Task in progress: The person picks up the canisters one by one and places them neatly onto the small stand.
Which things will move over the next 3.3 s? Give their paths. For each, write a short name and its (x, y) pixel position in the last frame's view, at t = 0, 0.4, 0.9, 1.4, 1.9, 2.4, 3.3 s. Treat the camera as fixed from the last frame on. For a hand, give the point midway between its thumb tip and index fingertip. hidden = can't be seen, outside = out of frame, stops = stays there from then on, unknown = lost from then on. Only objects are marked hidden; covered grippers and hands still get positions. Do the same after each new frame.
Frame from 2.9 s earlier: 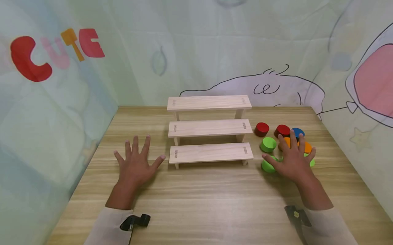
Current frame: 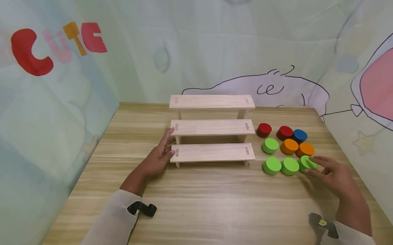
green round canister: (308, 163) (307, 164) (307, 163) (308, 163) (316, 157) (315, 142) hidden
right hand: (298, 164) (299, 165) (299, 164) (301, 164) (306, 159) (303, 144) unknown

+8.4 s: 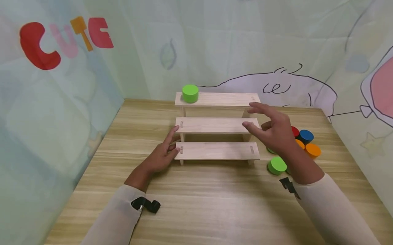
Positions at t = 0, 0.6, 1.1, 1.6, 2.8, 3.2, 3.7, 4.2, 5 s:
green round canister: (297, 166) (297, 166) (297, 166) (297, 166) (297, 166) (297, 167) (298, 166) (301, 159) (305, 147)
right hand: (238, 115) (258, 128) (277, 141) (286, 151) (283, 165) (285, 166) (285, 165) (289, 158) (293, 148)

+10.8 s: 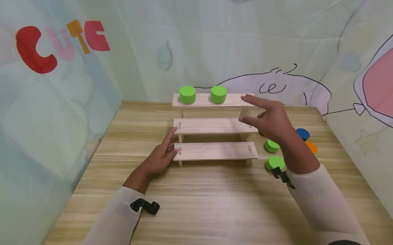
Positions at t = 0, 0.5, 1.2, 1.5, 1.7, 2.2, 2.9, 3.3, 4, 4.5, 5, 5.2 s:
green round canister: (275, 164) (275, 164) (275, 164) (275, 164) (275, 164) (275, 164) (274, 165) (275, 164) (277, 160) (277, 157) (281, 142) (285, 136)
right hand: (233, 108) (246, 128) (260, 145) (263, 152) (264, 155) (264, 160) (265, 165) (266, 165) (267, 159) (268, 157) (272, 144) (275, 139)

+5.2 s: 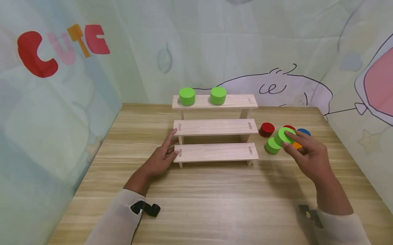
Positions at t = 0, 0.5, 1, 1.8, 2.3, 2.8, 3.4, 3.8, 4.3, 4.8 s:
green round canister: (285, 137) (285, 126) (270, 109) (255, 92) (247, 92) (244, 96) stops
right hand: (276, 140) (275, 128) (263, 110) (247, 91) (239, 90) (235, 94) (238, 94) (242, 98) (251, 104) (262, 117)

